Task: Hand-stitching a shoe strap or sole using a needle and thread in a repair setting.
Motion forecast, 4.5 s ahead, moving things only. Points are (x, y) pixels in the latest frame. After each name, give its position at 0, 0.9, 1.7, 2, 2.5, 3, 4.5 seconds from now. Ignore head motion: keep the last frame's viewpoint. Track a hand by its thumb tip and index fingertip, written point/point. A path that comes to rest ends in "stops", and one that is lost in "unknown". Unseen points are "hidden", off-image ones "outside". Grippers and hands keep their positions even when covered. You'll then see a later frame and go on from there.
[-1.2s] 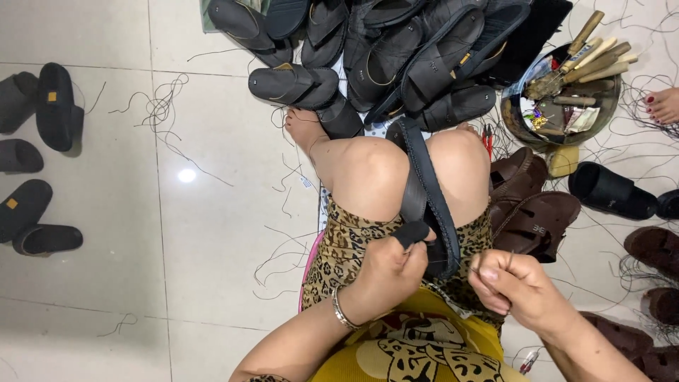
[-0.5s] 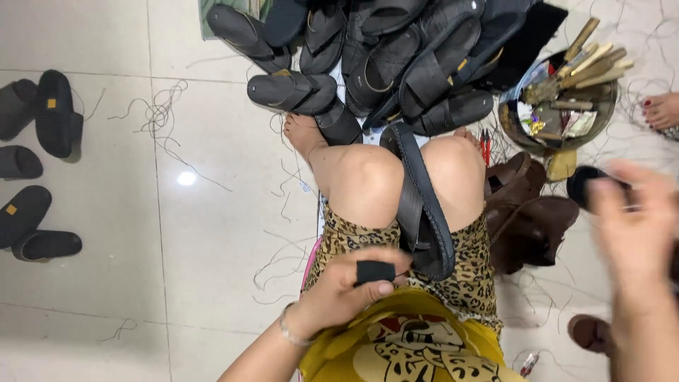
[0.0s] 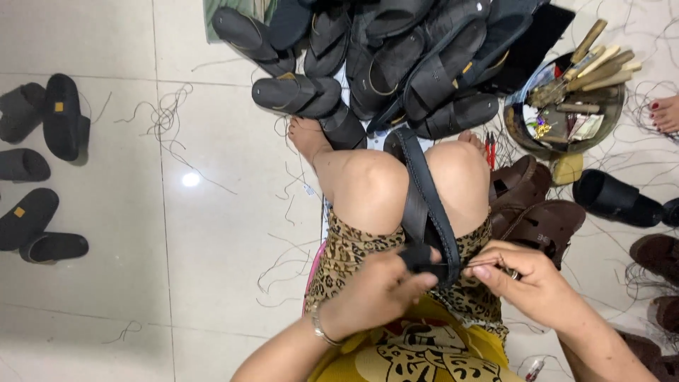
black flip-flop sandal with stitched sole: (426, 207) (426, 207) (426, 207) (422, 197) (417, 191) (419, 200) (419, 200)
wooden-handled stitching awl: (473, 266) hidden (470, 250) (462, 258) (450, 255) (452, 256) hidden
black stitching thread: (474, 264) (338, 206) (287, 230) hidden hidden hidden hidden
left hand: (428, 280)/(436, 264) (303, 198)/(310, 217) (254, 207)/(246, 204) (438, 277)/(422, 232) (445, 268)/(431, 213) (432, 283)/(436, 276) (296, 230)/(304, 222)
right hand: (480, 271)/(468, 275) (488, 267)/(479, 285) (500, 271)/(470, 240) (499, 273)/(462, 252) (459, 262)/(466, 253) (463, 261)/(466, 250) (678, 273)/(669, 226)

